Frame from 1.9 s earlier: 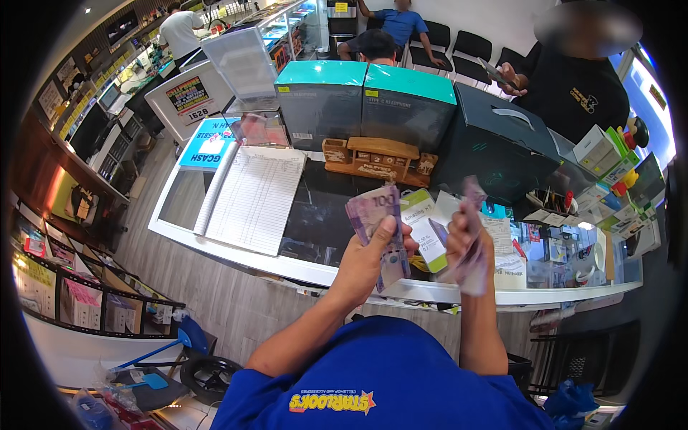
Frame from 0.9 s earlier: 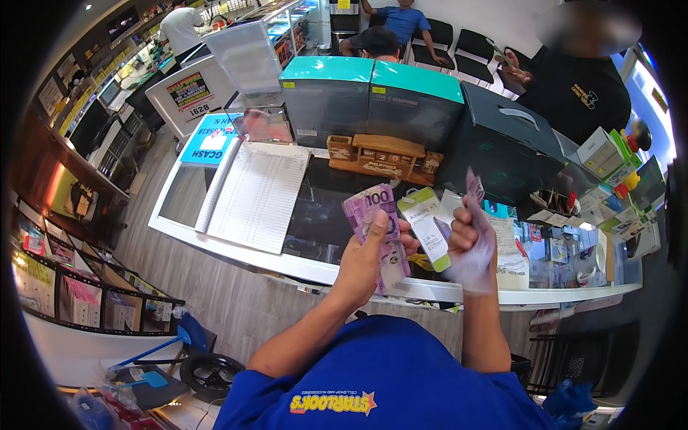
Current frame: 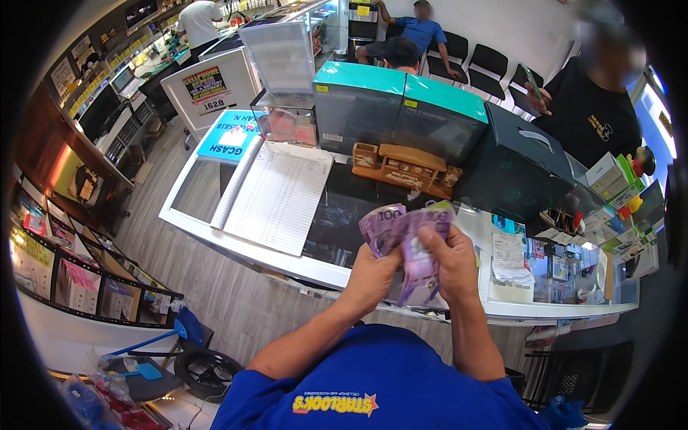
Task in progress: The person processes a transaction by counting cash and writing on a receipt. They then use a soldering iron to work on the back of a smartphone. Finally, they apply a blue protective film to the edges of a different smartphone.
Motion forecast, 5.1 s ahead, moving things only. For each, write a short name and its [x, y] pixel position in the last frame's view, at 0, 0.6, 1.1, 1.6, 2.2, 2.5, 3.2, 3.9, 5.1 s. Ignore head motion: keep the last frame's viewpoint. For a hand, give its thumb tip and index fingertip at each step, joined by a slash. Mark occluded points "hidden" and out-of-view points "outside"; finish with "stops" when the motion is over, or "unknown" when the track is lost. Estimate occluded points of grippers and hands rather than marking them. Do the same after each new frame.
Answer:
bunch of purple banknotes: [409, 242] [374, 235] [393, 245] [374, 249] [512, 302] [436, 297] [354, 278] [147, 282] [121, 122]
white paper receipt: [510, 259] [510, 259] [510, 259] [510, 259] [539, 256] [464, 261] [365, 237] [181, 269] [136, 109]
left hand: [408, 237]/[412, 236] [387, 224]/[397, 229] [392, 234]/[397, 228] [380, 230]/[394, 224] [509, 305]/[533, 277] [438, 288]/[454, 270] [341, 279]/[356, 263] [154, 270]/[159, 272] [126, 117]/[127, 116]
right hand: [426, 229]/[421, 217] [439, 220]/[421, 209] [410, 229]/[404, 215] [410, 236]/[416, 203] [533, 287]/[542, 279] [489, 294]/[492, 274] [550, 253]/[541, 253] [180, 261]/[190, 262] [138, 107]/[132, 104]

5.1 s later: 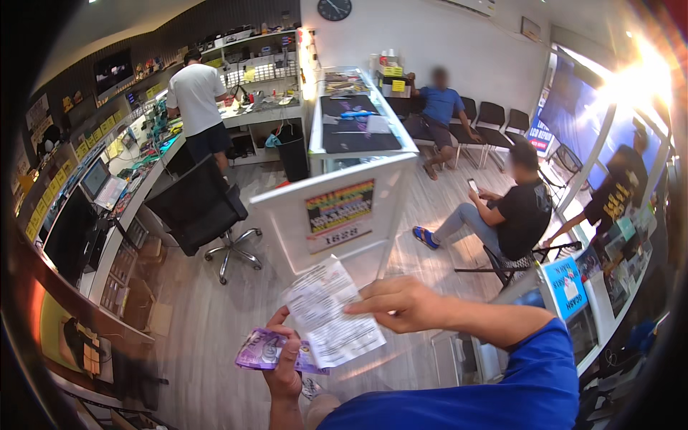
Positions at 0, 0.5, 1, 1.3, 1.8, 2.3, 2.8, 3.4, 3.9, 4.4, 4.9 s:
bunch of purple banknotes: [277, 353] [171, 205] [183, 128] [225, 109] [263, 86] [360, 84] [344, 103] [343, 110] [341, 109] [347, 110] [348, 109]
white paper receipt: [331, 312] [202, 203] [208, 140] [249, 120] [279, 102] [355, 91] [363, 103] [366, 105] stops
clear ballpoint pen: hidden hidden hidden hidden hidden [378, 65] [364, 108] [373, 105] [370, 103] [367, 110] [372, 110]
white swing gate with poster: [339, 229] [345, 235] [335, 258] [335, 258] hidden hidden hidden hidden hidden hidden hidden
left hand: [296, 337]/[289, 331] [181, 201]/[184, 193] [189, 124]/[199, 126] [229, 107]/[238, 110] [267, 85]/[272, 89] [355, 84]/[353, 90] [340, 100]/[350, 102] [340, 109]/[353, 109] stops
right hand: [372, 312]/[347, 309] [258, 156]/[253, 147] [300, 106]/[304, 109] [329, 85]/[333, 87] [354, 97]/[356, 98] [376, 64]/[382, 67] [366, 103]/[366, 109] [368, 103]/[365, 110] [369, 100]/[368, 106] [368, 106]/[366, 113] [369, 108]/[366, 115]

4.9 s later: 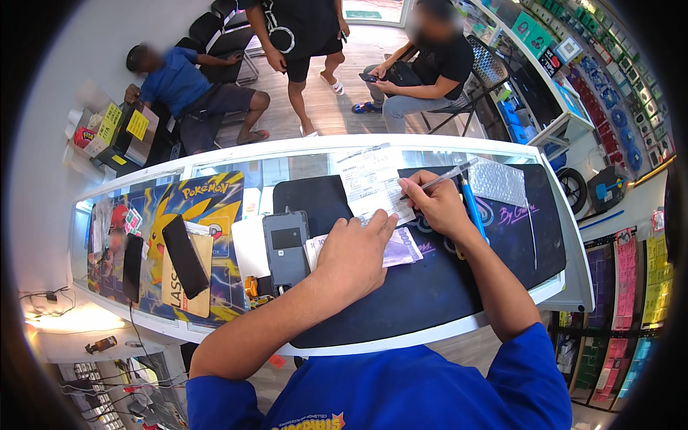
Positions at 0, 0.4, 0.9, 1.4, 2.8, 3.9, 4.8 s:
bunch of purple banknotes: [385, 247] [385, 247] [383, 249] [383, 248] [383, 249] [429, 263] [605, 389]
white paper receipt: [375, 186] [376, 187] [375, 187] [373, 186] [349, 116] outside hidden
clear ballpoint pen: [441, 178] [437, 179] [437, 170] [438, 167] [403, 97] hidden hidden
left hand: [373, 265]/[389, 219] [375, 265]/[391, 217] [374, 265]/[389, 217] [372, 266]/[387, 219] [363, 268]/[384, 218] [470, 294]/[467, 264] [598, 400]/[599, 395]
right hand: [402, 183]/[407, 199] [401, 186]/[407, 199] [400, 180]/[406, 193] [402, 177]/[407, 192] [373, 91]/[388, 91] unknown

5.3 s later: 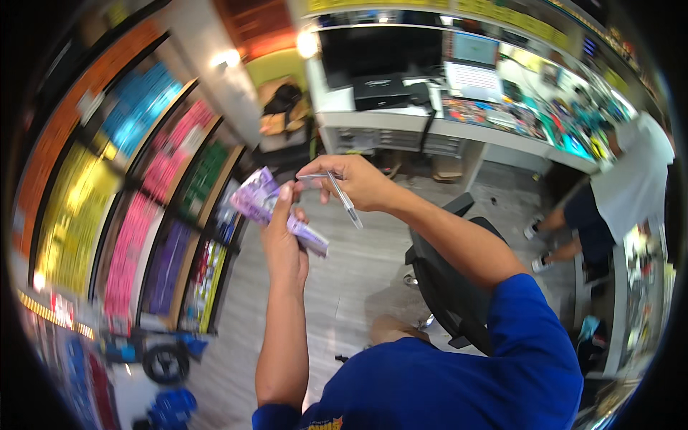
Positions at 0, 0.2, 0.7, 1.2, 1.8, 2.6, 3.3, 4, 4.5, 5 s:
bunch of purple banknotes: [274, 210] [313, 161] [369, 131] [393, 115] [428, 123] hidden hidden hidden hidden hidden
clear ballpoint pen: [344, 199] [397, 137] [451, 164] [448, 166] [444, 168] [444, 162] [429, 191] [506, 357] outside hidden
black office chair: [457, 279] [457, 279] [457, 279] [457, 279] [457, 279] [457, 279] [457, 279] [475, 284] [481, 269] [481, 269]
left hand: [285, 188]/[291, 183] [316, 142]/[327, 140] [375, 121]/[380, 132] [399, 111]/[402, 124] [436, 126]/[434, 131] [419, 143]/[420, 146] [499, 129]/[491, 141] [551, 313]/[550, 320] [603, 385]/[601, 387] [608, 367]/[608, 365]
right hand: [315, 188]/[309, 178] [391, 134]/[392, 132] [448, 156]/[451, 154] [446, 144]/[447, 142] [447, 154]/[446, 157] [448, 154]/[443, 155] [477, 180]/[472, 193] [524, 348]/[511, 342] outside unknown

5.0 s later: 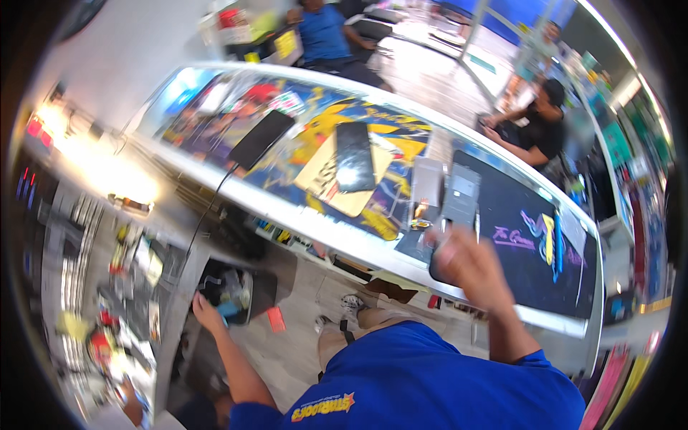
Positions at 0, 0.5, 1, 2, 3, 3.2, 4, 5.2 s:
gray smartphone back housing: [461, 197] [461, 197] [443, 209] [249, 313] [163, 400] [162, 400] [154, 425] [153, 406]
gray handheld rotary tool: hidden hidden hidden hidden hidden hidden [72, 386] [128, 360]
left hand: [206, 289]/[203, 286] [388, 224]/[396, 218] [421, 221]/[419, 208] [222, 326]/[246, 261] [154, 409]/[163, 381] [155, 413]/[161, 383] outside/[146, 409] [141, 410]/[152, 387]
right hand: [451, 249]/[439, 247] [471, 187]/[486, 171] [450, 183]/[458, 169] [429, 216]/[432, 192] [109, 371]/[109, 367] [82, 386]/[81, 384] [73, 378]/[75, 384] [139, 341]/[139, 339]

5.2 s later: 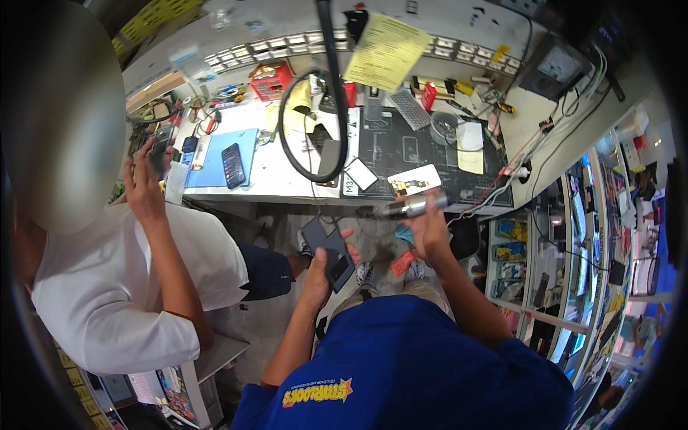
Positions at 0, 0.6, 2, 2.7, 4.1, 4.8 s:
gray smartphone back housing: [328, 254] [373, 145] [355, 131] [356, 143] [365, 150] [361, 149]
gray handheld rotary tool: [414, 205] [448, 186] [435, 171] [433, 174] [432, 163] [433, 163]
left hand: [316, 247]/[348, 232] [345, 138]/[384, 123] [329, 123]/[377, 122] [330, 134]/[376, 136] [381, 149]/[382, 139] [376, 147]/[381, 139]
right hand: [427, 199]/[420, 193] [428, 197]/[423, 186] [432, 197]/[427, 164] [429, 197]/[423, 165] [427, 187]/[420, 154] [429, 189]/[422, 157]

